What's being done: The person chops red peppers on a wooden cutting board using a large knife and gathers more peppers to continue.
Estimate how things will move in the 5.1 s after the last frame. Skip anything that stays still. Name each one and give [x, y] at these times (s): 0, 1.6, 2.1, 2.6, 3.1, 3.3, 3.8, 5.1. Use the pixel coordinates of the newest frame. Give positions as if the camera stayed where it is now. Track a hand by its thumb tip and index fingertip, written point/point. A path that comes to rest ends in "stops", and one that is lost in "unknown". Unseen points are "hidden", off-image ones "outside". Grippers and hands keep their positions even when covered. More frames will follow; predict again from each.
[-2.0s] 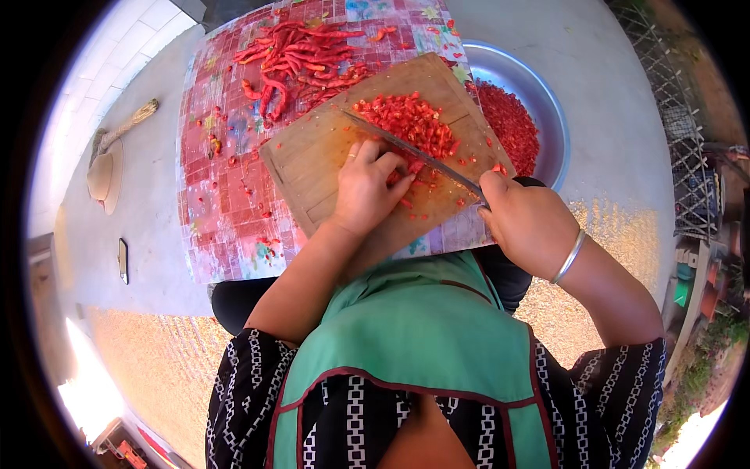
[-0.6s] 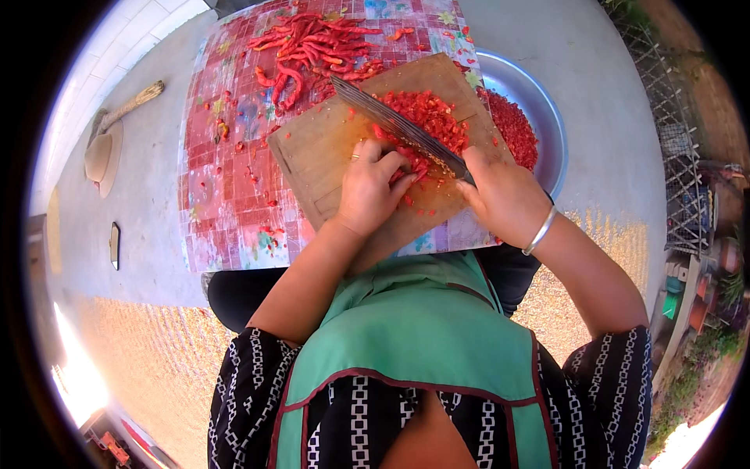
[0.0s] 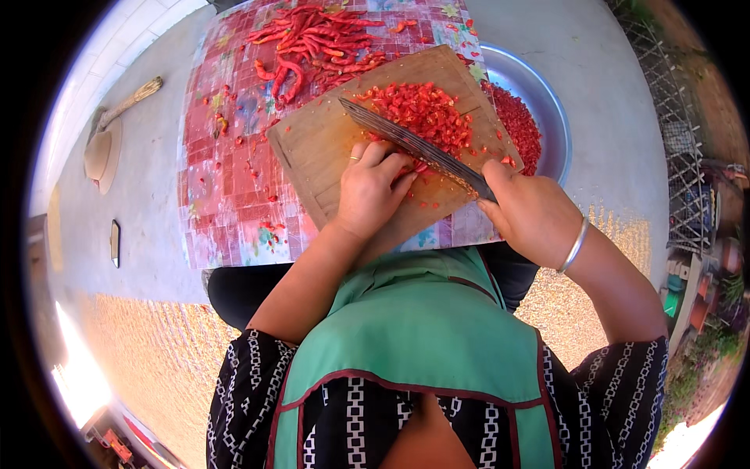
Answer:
large steel cleaver: [420, 148] [388, 125] [411, 164] [400, 165] [401, 168] [381, 133] [376, 117] [386, 173]
left hand: [411, 177]/[407, 163] [397, 179]/[396, 167] [401, 183]/[398, 174] [398, 185]/[397, 176] [396, 187]/[394, 176] [395, 189]/[394, 177] [392, 189]/[392, 180] [381, 196]/[381, 188]
right hand: [483, 204]/[499, 184] [434, 174]/[449, 162] [470, 215]/[482, 201] [460, 212]/[476, 198] [459, 218]/[473, 198] [432, 188]/[447, 172] [421, 183]/[435, 168] [438, 221]/[452, 202]

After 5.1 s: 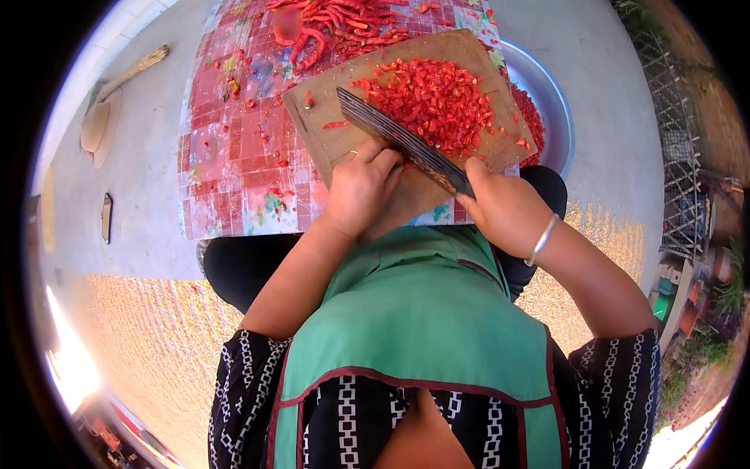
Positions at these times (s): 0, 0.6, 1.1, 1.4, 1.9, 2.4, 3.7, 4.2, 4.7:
large steel cleaver: [407, 144] [378, 115] [370, 107] [385, 140] [372, 134] [408, 130] [418, 140] stops
wooden cutting board: [407, 127] [407, 127] [407, 127] [407, 127] [407, 127] [407, 127] [404, 127] [391, 132] [391, 132]
bunch of whole red peppers: [330, 18] [330, 18] [330, 18] [330, 18] [330, 18] [330, 18] [330, 18] [330, 18] [261, 71]
left hand: [397, 170]/[397, 161] [391, 172]/[392, 164] [388, 174]/[388, 163] [383, 174]/[382, 163] [381, 177]/[379, 168] [364, 95]/[341, 70] [286, 106]/[287, 96] [231, 98]/[235, 91] [223, 76]/[243, 61]
right hand: [456, 195]/[470, 177] [431, 178]/[447, 160] [421, 171]/[436, 153] [438, 196]/[454, 178] [426, 191]/[439, 170] [446, 184]/[461, 172] [455, 80]/[442, 57] [309, 16]/outside [255, 71]/[243, 52]

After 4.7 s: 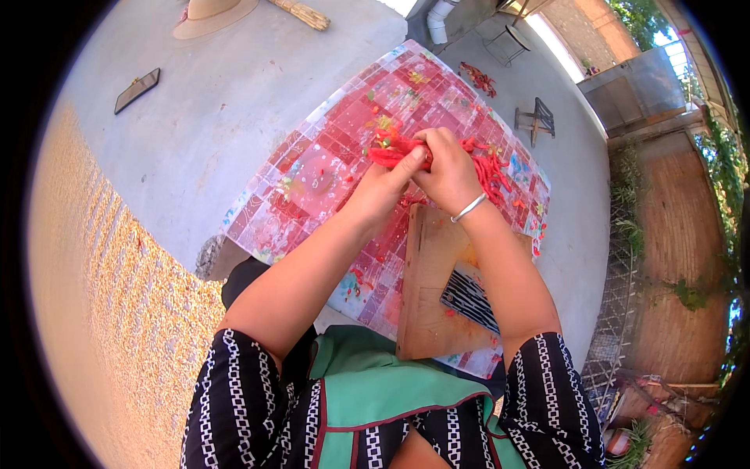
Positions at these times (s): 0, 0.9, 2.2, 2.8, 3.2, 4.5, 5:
bunch of whole red peppers: [401, 154] [357, 141] [336, 126] [359, 152] [352, 144] [340, 133] [345, 140]
left hand: [414, 150]/[420, 145] [338, 109]/[362, 113] [356, 108]/[362, 113] [394, 152]/[393, 147] [380, 128]/[384, 130] [366, 108]/[362, 117] [378, 126]/[372, 130]
right hand: [415, 161]/[423, 137] [419, 195]/[422, 181] [410, 162]/[407, 149] [384, 167]/[387, 150] [462, 170]/[460, 130] [426, 198]/[423, 191] [432, 154]/[439, 154]

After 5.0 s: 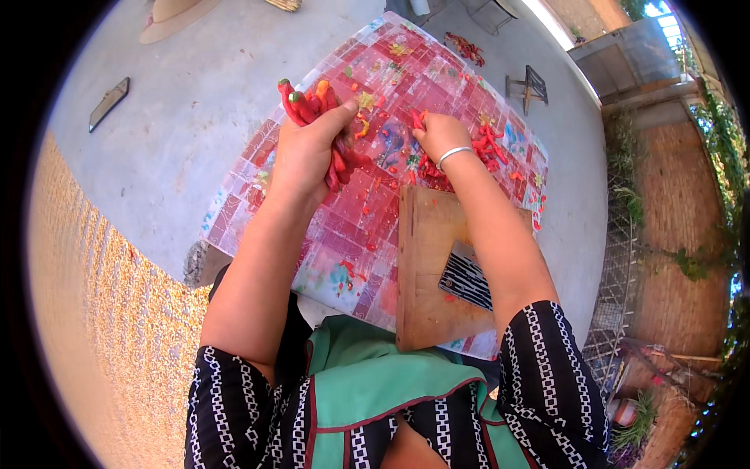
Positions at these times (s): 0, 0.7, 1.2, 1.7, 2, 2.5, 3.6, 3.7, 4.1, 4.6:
bunch of whole red peppers: [322, 124] [364, 153] [339, 136] [365, 149] [349, 136] [359, 134] [319, 126] [316, 120] [364, 154] [367, 151]
left hand: [353, 105]/[347, 111] [383, 141]/[403, 128] [366, 118]/[364, 122] [388, 139]/[387, 138] [375, 125]/[373, 126] [392, 133]/[385, 118] [346, 130]/[333, 132] [342, 124]/[332, 128] [390, 158]/[392, 137] [393, 164]/[390, 148]
right hand: [420, 129]/[427, 129] [401, 153]/[388, 156] [435, 159]/[436, 146] [432, 151]/[440, 143] [416, 146]/[422, 139] [402, 140]/[381, 126] [369, 219]/[377, 205] [355, 226]/[366, 211] [380, 158]/[376, 150] [504, 138]/[505, 131]

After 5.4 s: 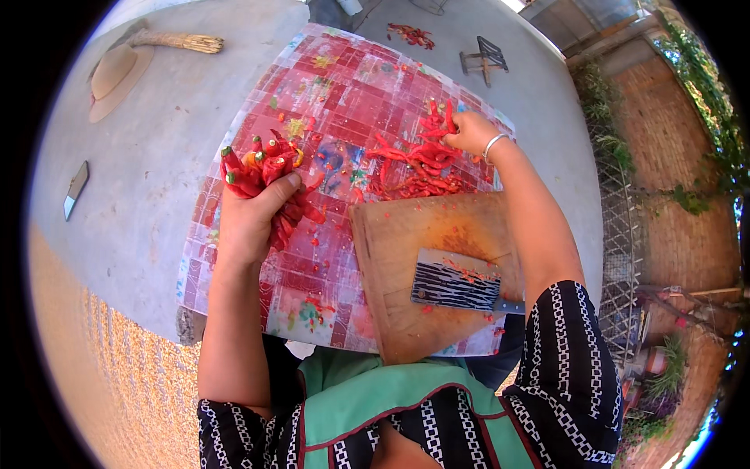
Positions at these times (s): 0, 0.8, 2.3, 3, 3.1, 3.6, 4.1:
bunch of whole red peppers: [270, 182] [289, 186] [272, 177] [222, 174] [223, 174] [228, 176] [286, 188]
left hand: [294, 175]/[290, 165] [316, 184]/[311, 171] [254, 147]/[263, 145] [206, 150]/[215, 146] [207, 150]/[215, 146] [224, 150]/[229, 145] [294, 168]/[296, 156]
right hand: [443, 141]/[448, 132] [433, 151]/[439, 136] [342, 213]/[345, 211] [390, 133]/[398, 131] [391, 127]/[400, 127] [352, 160]/[361, 149] [343, 145]/[355, 140]

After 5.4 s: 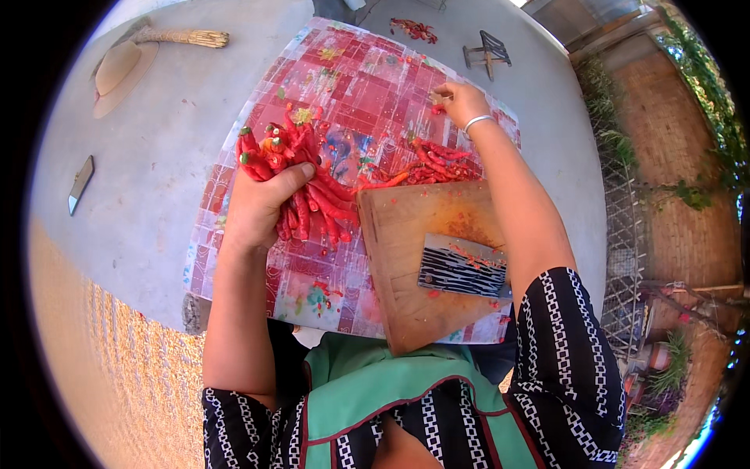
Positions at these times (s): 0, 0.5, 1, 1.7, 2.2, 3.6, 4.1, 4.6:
bunch of whole red peppers: [293, 174] [290, 174] [279, 170] [279, 170] [300, 171] [250, 161] [272, 170] [280, 175]
left hand: [309, 170]/[309, 150] [302, 168]/[300, 149] [292, 162]/[291, 144] [293, 161]/[293, 145] [312, 156]/[312, 145] [267, 146]/[261, 134] [289, 159]/[281, 145] [287, 162]/[293, 147]
right hand: [439, 101]/[432, 90] [443, 154]/[444, 146] [442, 145]/[445, 135] [424, 158]/[430, 147] [388, 141]/[385, 137] [403, 170]/[394, 165] [414, 150]/[402, 147] [407, 146]/[395, 137]

